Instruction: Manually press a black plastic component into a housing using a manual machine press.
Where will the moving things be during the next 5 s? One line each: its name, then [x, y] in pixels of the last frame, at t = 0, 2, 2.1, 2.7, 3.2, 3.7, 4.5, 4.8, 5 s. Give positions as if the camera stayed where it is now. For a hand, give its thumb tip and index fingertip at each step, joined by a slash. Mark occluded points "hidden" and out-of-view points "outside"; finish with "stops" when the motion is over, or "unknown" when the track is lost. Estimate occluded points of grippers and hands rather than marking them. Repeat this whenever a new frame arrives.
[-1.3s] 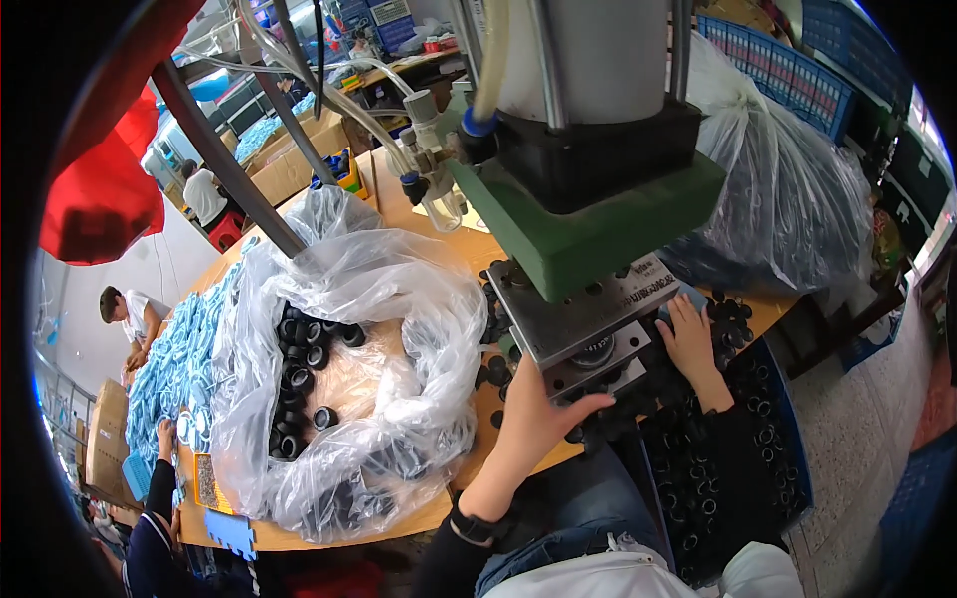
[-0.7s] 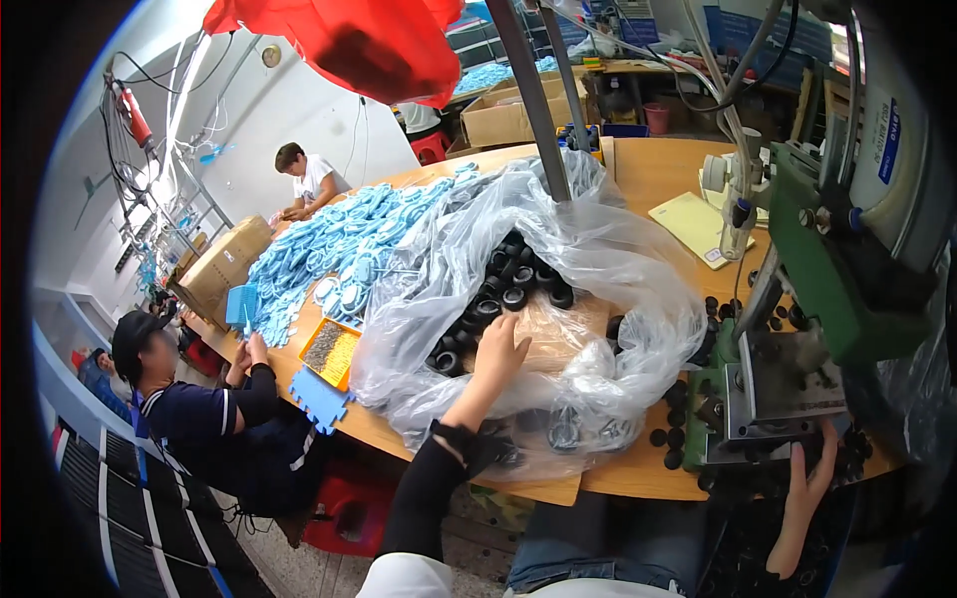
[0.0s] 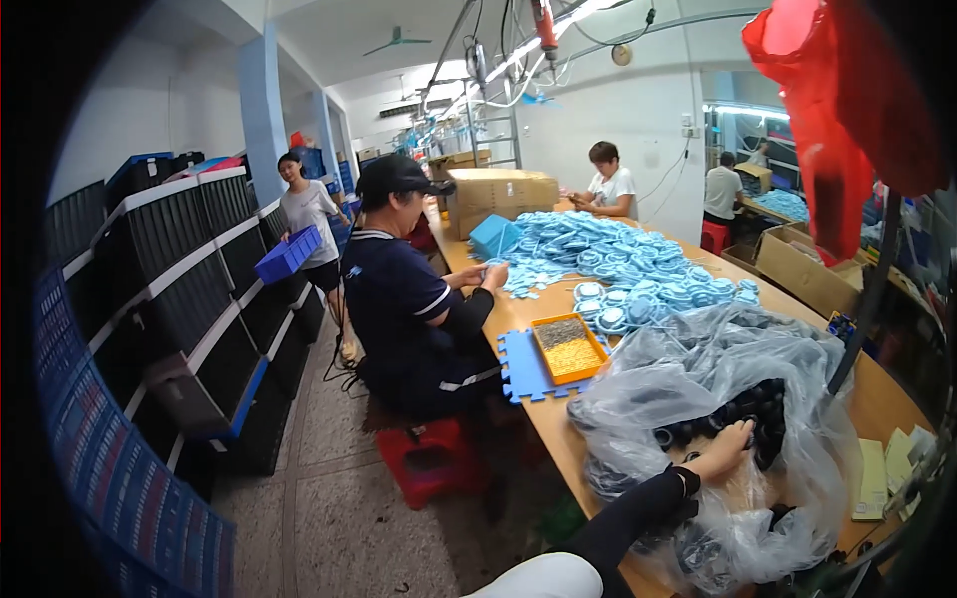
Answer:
black plastic ring cap: [746, 438] outside outside hidden hidden hidden hidden hidden hidden
black plastic ring cap: [775, 458] [775, 458] [775, 458] [760, 445] [779, 514] outside outside stops
left hand: [744, 449]/[752, 423] outside/[809, 588] [770, 552]/[782, 528] [763, 458]/[758, 434] [768, 528]/[790, 496] outside outside [744, 585]/[758, 564] [722, 493]/[726, 480]

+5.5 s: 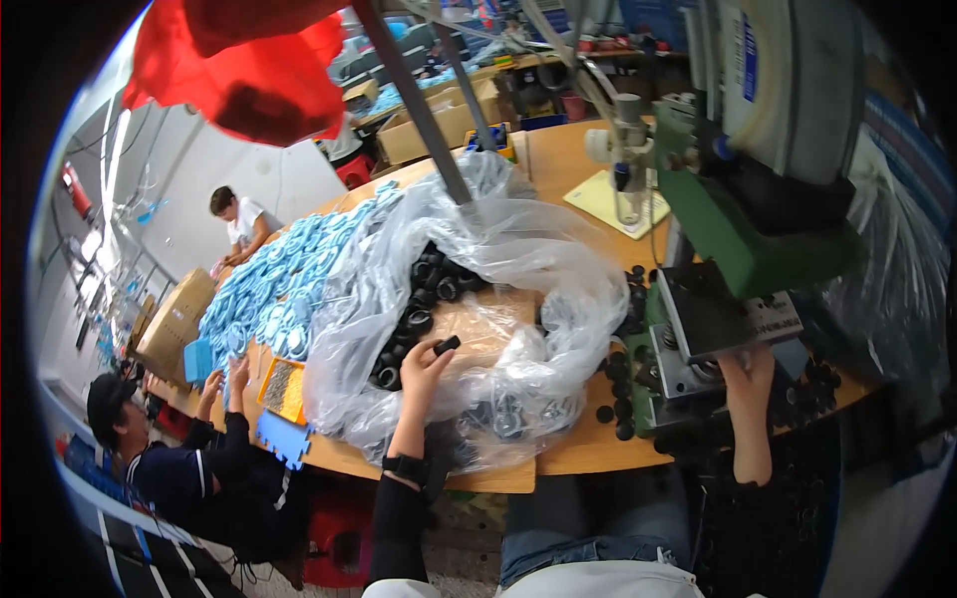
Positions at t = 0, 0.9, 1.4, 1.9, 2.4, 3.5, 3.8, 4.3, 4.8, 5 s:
black plastic ring cap: [446, 345] [692, 374] [708, 366] [724, 367] [740, 368] hidden hidden hidden hidden hidden
black plastic ring cap: hidden hidden hidden hidden [431, 313] [692, 378] [710, 372] stops
left hand: [449, 354]/[439, 343] [719, 370]/[706, 347] [716, 395]/[703, 347] [450, 364]/[440, 353] [441, 321]/[422, 313] [705, 388]/[686, 356] [722, 375]/[711, 350] [720, 383]/[706, 349] [524, 431]/[517, 406] [460, 421]/[451, 408]
right hand: [720, 347]/[730, 332] [772, 534]/[788, 535] [785, 376]/[801, 356] [772, 365]/[781, 350] [711, 362]/[729, 346] [774, 523]/[789, 523] [751, 535]/[766, 539] [785, 396]/[804, 375] [764, 364]/[778, 350] [782, 372]/[796, 354]

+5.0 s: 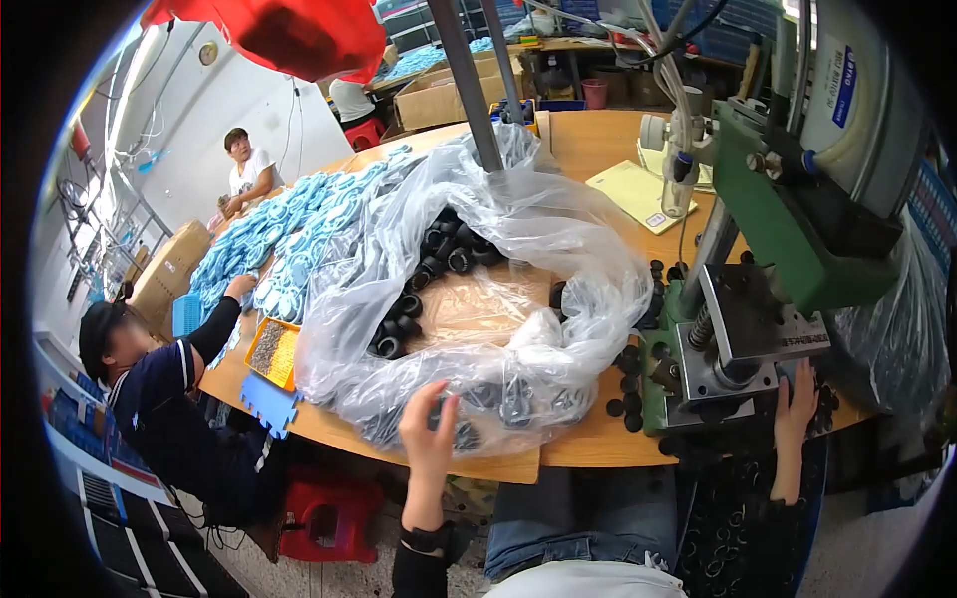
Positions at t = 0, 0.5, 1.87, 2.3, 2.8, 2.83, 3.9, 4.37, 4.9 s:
black plastic ring cap: [737, 372] hidden [811, 466] hidden hidden hidden hidden hidden hidden
black plastic ring cap: hidden [409, 330] [657, 365] [683, 376] [727, 364] [727, 364] [770, 452] [783, 487] hidden
black plastic ring cap: hidden hidden hidden hidden hidden hidden [449, 358] [694, 379] [715, 374]
left hand: [456, 403]/[447, 388] [415, 341]/[409, 330] [723, 377]/[714, 344] [737, 380]/[728, 352] [632, 423]/[616, 375] [612, 420]/[595, 376] [471, 367]/[440, 335] [716, 387]/[707, 349] [733, 377]/[725, 350]
right hand: [783, 380]/[798, 364] [781, 364]/[789, 361] [773, 474]/[816, 456] [774, 496]/[813, 506] [766, 365]/[777, 351] [770, 365]/[781, 352] [738, 357]/[761, 341] [780, 479]/[804, 468] [783, 462]/[812, 458]

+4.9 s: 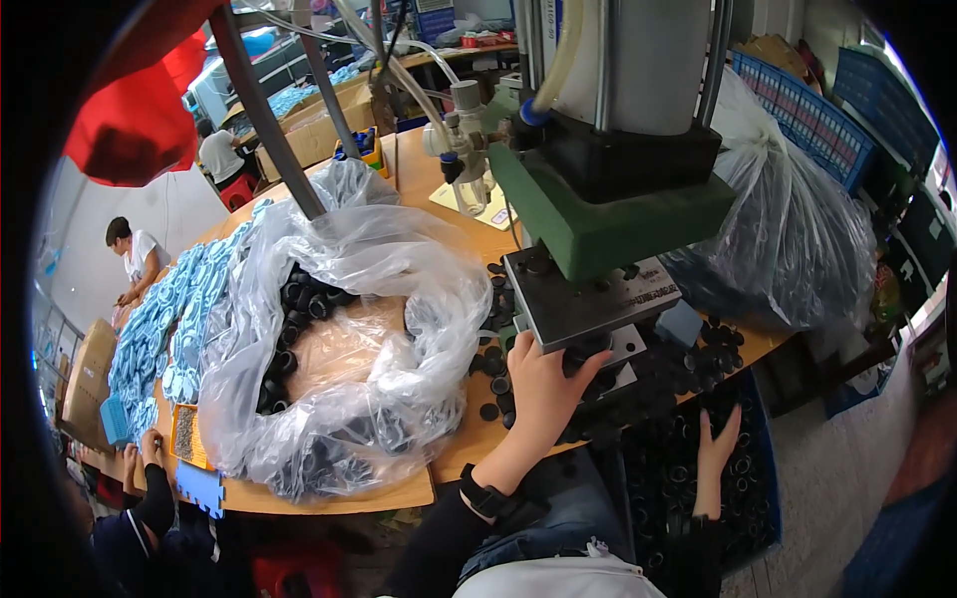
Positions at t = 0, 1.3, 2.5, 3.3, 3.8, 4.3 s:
black plastic ring cap: hidden [304, 358] [574, 358] hidden hidden [577, 337]
left hand: [601, 354]/[582, 330] [313, 367]/[302, 363] [600, 352]/[587, 331] [592, 395]/[563, 340] [343, 433]/[326, 422] [465, 277]/[462, 257]
right hand: [705, 414]/[738, 402] [606, 328]/[614, 310] [681, 467]/[700, 462] [685, 332]/[695, 309] [669, 326]/[679, 314] [570, 347]/[590, 307]

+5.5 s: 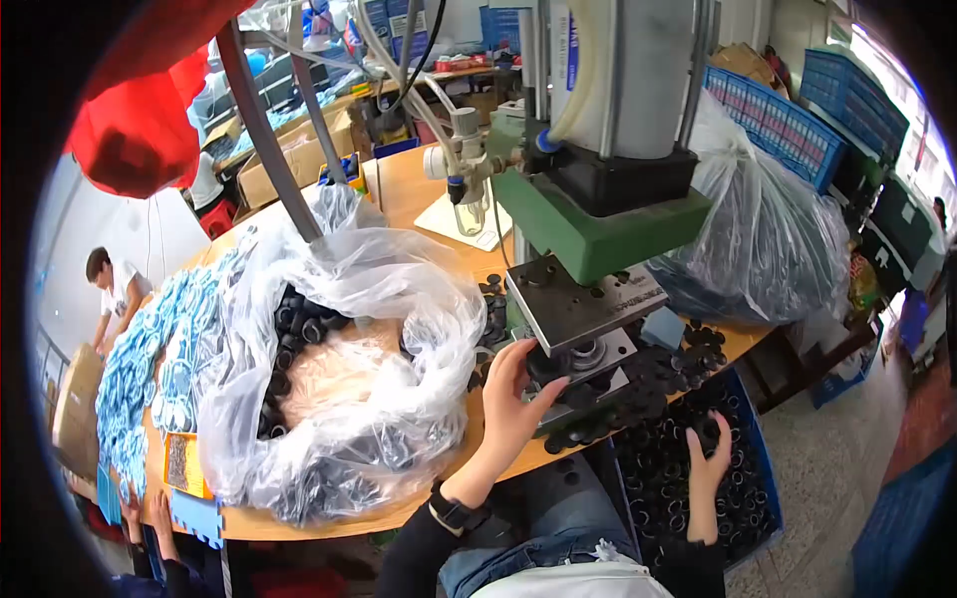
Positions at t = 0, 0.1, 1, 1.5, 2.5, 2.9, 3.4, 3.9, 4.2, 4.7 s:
black plastic ring cap: [707, 434] [710, 458] hidden hidden hidden hidden hidden hidden hidden hidden
black plastic ring cap: [544, 363] [531, 371] [560, 372] hidden hidden hidden [703, 417] hidden hidden hidden
black plastic ring cap: hidden hidden hidden hidden [280, 399] [396, 402] [509, 363] [539, 362] [559, 355] [563, 349]
left hand: [555, 380]/[527, 343] [552, 373]/[525, 339] [590, 364]/[565, 342] [406, 446]/[380, 422] [290, 412]/[272, 393] [417, 424]/[395, 390] [534, 373]/[505, 339] [557, 362]/[535, 338] [570, 356]/[536, 327] [467, 418]/[447, 393]
right hand: [692, 431]/[715, 413] [697, 453]/[718, 439] [693, 403]/[714, 389] [638, 336]/[640, 327] [588, 330]/[596, 308] [600, 353]/[621, 328] [692, 417]/[713, 397] [678, 472]/[698, 466] [677, 481]/[701, 477] [658, 401]/[678, 389]

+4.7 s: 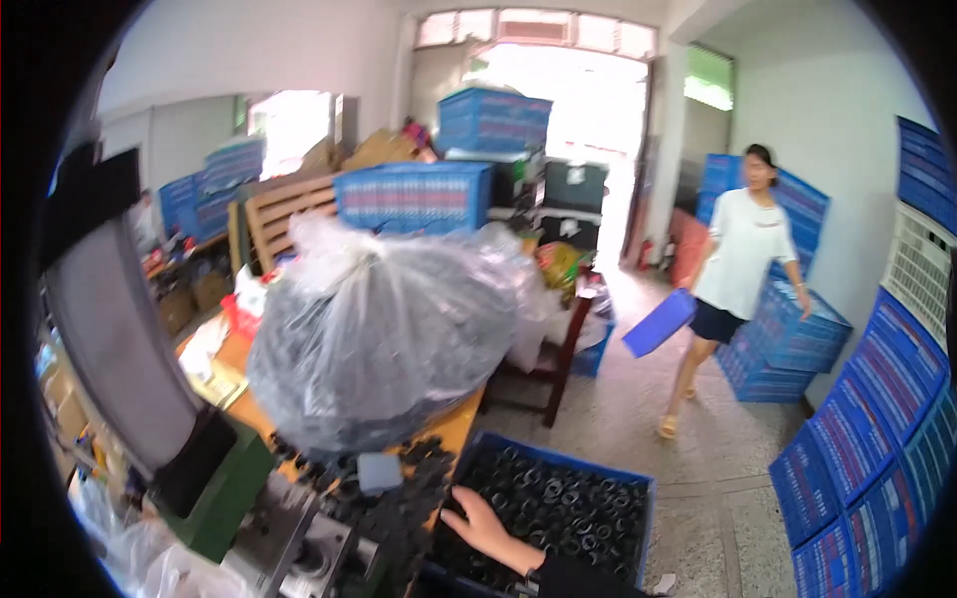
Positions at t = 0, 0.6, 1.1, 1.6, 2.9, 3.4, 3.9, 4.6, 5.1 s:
black plastic ring cap: [309, 556] [309, 556] [309, 556] [309, 556] [309, 556] [309, 556] hidden hidden [363, 523]
right hand: [444, 514]/[455, 490] [382, 472]/[373, 460] [413, 462]/[405, 443] [531, 476]/[530, 464] [533, 524]/[539, 516] [508, 484]/[515, 467] [546, 537]/[549, 524] [328, 517]/[328, 497] [375, 517]/[373, 487]

